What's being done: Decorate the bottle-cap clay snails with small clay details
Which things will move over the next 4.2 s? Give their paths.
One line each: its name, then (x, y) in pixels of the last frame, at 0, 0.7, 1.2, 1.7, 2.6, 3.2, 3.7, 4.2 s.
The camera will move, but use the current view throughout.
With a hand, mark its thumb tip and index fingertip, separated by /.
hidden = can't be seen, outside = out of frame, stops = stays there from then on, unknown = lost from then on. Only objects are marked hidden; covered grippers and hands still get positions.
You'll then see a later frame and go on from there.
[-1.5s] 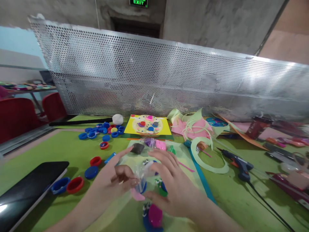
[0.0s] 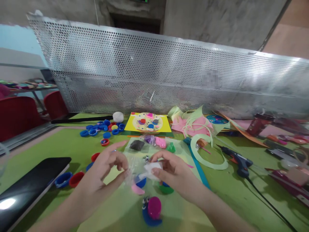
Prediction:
clear plastic bag of white clay: (145, 170) (145, 172) (146, 176) (145, 177) (146, 172) (146, 172) (145, 175) (144, 179)
left hand: (127, 167)/(122, 172) (135, 171)/(127, 142) (135, 174)/(115, 139) (139, 182)/(132, 144) (137, 175)/(126, 140) (134, 172)/(137, 164) (139, 177)/(137, 179) (141, 179)/(125, 147)
right hand: (150, 170)/(153, 168) (146, 183)/(147, 166) (147, 186)/(149, 175) (143, 190)/(145, 173) (147, 182)/(145, 167) (145, 180)/(148, 168) (143, 184)/(146, 171) (141, 192)/(146, 175)

